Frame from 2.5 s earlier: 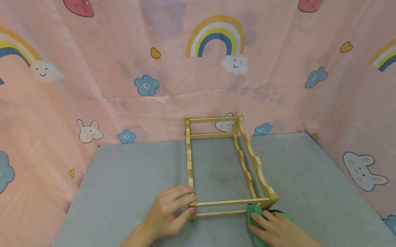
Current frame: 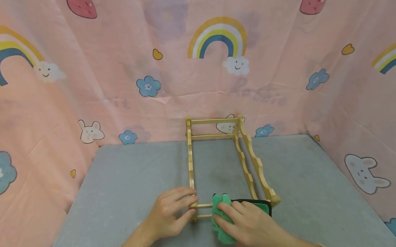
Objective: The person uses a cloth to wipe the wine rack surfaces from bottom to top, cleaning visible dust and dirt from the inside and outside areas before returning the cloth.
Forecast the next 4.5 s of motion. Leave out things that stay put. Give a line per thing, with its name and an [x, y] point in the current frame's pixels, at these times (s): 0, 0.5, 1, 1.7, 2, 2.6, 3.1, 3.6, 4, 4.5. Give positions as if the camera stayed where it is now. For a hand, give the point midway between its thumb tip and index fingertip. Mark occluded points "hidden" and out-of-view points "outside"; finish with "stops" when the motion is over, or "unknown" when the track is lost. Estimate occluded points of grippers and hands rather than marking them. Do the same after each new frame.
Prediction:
wooden wine rack: [223, 168] [223, 168] [223, 168] [223, 168] [223, 168] [223, 169] [221, 171] [233, 176] [227, 168] [222, 164]
green cloth with black trim: [234, 217] [262, 217] [290, 214] [304, 205] [305, 198] [306, 196] [310, 195] [319, 195] [327, 197] [325, 197]
left hand: [203, 202] [204, 202] [204, 202] [221, 200] [247, 202] [267, 203] [260, 213] [241, 230] [207, 204] [187, 182]
right hand: [221, 226] [246, 226] [283, 217] [296, 196] [299, 186] [301, 183] [305, 185] [316, 183] [322, 186] [320, 185]

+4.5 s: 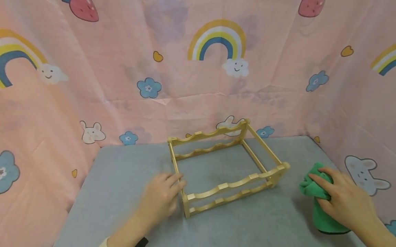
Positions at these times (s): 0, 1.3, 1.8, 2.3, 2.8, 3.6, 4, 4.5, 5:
green cloth with black trim: [324, 198] [306, 208] [277, 210] [269, 208] [249, 203] [216, 201] [197, 205] [208, 203] [234, 207]
right hand: [319, 186] [298, 196] [268, 202] [262, 198] [243, 199] [206, 202] [190, 209] [201, 208] [226, 205]

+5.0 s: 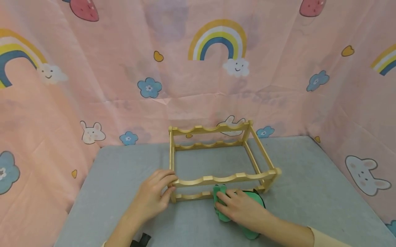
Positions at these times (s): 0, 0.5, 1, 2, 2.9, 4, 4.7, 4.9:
green cloth with black trim: [235, 207] [268, 208] [277, 206] [282, 194] [252, 189] [204, 191] [250, 189] [261, 190]
right hand: [227, 205] [259, 201] [272, 201] [282, 190] [246, 188] [194, 193] [240, 191] [251, 188]

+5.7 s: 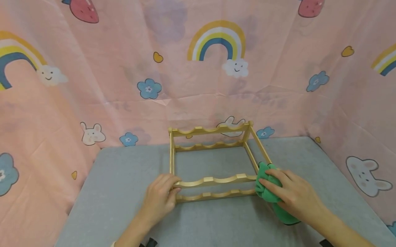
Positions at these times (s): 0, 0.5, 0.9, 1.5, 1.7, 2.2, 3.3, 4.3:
wooden wine rack: [217, 163] [216, 169] [217, 175] stops
green cloth with black trim: [276, 191] [282, 175] [256, 144] [222, 154] [222, 158] [228, 159] [213, 162] [213, 161]
left hand: [186, 184] [184, 191] [182, 201] stops
right hand: [270, 185] [276, 169] [255, 143] [217, 152] [218, 156] [224, 155] [206, 159] [208, 160]

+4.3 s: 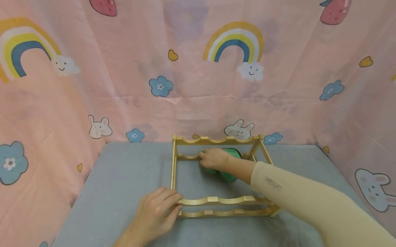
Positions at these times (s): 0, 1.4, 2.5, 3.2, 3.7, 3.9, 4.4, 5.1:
green cloth with black trim: [220, 163] [230, 148] [218, 147] [200, 147] [223, 146] [233, 146] [245, 146] [271, 137]
right hand: [215, 162] [228, 148] [214, 146] [197, 148] [221, 147] [231, 148] [242, 147] [267, 135]

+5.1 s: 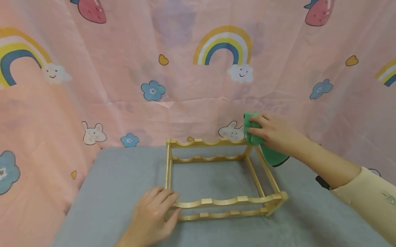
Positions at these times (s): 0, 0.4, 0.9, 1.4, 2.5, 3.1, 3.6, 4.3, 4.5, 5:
wooden wine rack: [218, 179] [218, 179] [218, 179] [218, 179] [219, 182] [236, 186] [229, 182] [214, 178] [210, 176] [210, 175]
green cloth with black trim: [262, 137] [292, 151] [308, 171] [317, 181] [321, 184] [328, 185] [330, 186] [322, 188] [319, 187] [312, 189]
left hand: [186, 201] [206, 196] [248, 200] [274, 202] [275, 205] [265, 232] [228, 221] [194, 202] [188, 197] [185, 191]
right hand: [259, 135] [286, 147] [305, 164] [313, 174] [318, 176] [326, 176] [327, 177] [314, 175] [315, 178] [308, 181]

